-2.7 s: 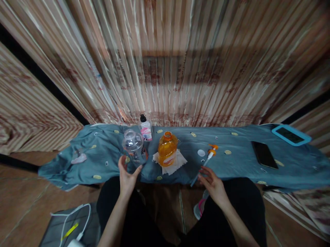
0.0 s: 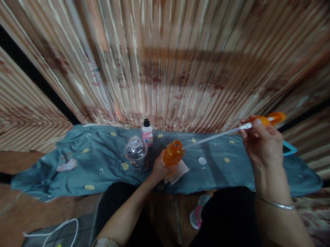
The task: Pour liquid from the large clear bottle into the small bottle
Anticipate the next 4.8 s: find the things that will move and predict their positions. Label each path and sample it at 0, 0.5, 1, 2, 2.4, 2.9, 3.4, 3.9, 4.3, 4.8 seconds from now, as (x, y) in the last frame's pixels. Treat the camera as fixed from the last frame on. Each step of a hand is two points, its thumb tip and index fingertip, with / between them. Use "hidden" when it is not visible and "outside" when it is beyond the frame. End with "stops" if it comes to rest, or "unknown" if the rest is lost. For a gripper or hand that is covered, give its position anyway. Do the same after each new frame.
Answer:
orange pump head with tube: hidden (213, 117) (183, 137) (180, 139) (180, 139) (181, 140) (180, 140) (180, 139) (179, 139) (182, 136)

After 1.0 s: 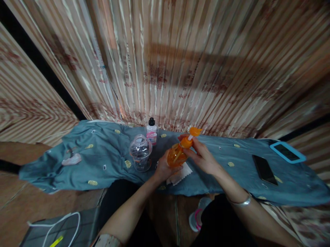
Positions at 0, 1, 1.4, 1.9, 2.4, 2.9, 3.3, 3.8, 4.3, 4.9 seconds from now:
right hand: (184, 150)/(180, 136) (178, 151)/(179, 143) (182, 149)/(179, 140) (183, 150)/(182, 139) (181, 151)/(182, 139) (181, 152)/(182, 138) (183, 152)/(180, 139) (185, 147)/(182, 137) (184, 151)/(181, 140) (182, 152)/(181, 140)

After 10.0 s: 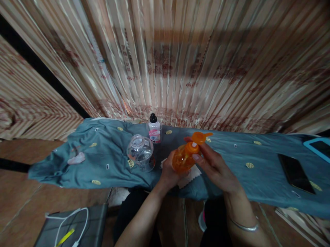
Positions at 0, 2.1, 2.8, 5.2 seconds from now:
translucent orange bottle: (183, 159) (185, 155) (185, 153) (191, 150)
orange pump head with tube: (195, 143) (193, 137) (193, 134) (199, 137)
white wipe cloth: (190, 176) (183, 176) (181, 176) (185, 163)
right hand: (192, 158)/(188, 142) (191, 165)/(194, 158) (185, 169)/(187, 167) (181, 186)/(173, 173)

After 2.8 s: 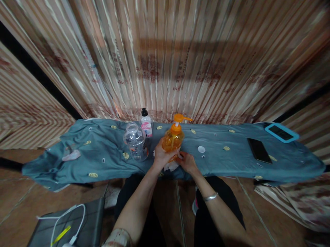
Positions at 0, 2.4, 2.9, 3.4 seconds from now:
translucent orange bottle: (173, 139) (177, 136) (169, 145) (175, 144)
white wipe cloth: (172, 165) (173, 147) (174, 133) (170, 133)
right hand: (175, 156)/(177, 155) (170, 163)/(163, 152) (175, 146)/(181, 129) (182, 127)/(175, 129)

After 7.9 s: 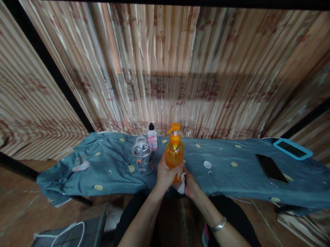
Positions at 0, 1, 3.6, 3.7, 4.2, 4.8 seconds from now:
translucent orange bottle: (175, 156) (186, 153) (173, 144) (172, 143) (183, 151) (195, 152)
orange pump head with tube: (175, 132) (193, 137) (173, 123) (171, 123) (185, 130) (201, 127)
white wipe cloth: (181, 183) (197, 148) hidden (183, 177) (186, 182) (186, 182)
left hand: (181, 164)/(174, 154) (189, 171)/(180, 153) (182, 153)/(166, 138) (181, 154)/(165, 138) (189, 162)/(175, 144) (197, 168)/(181, 148)
right hand: (179, 165)/(173, 166) (188, 155)/(190, 144) unknown

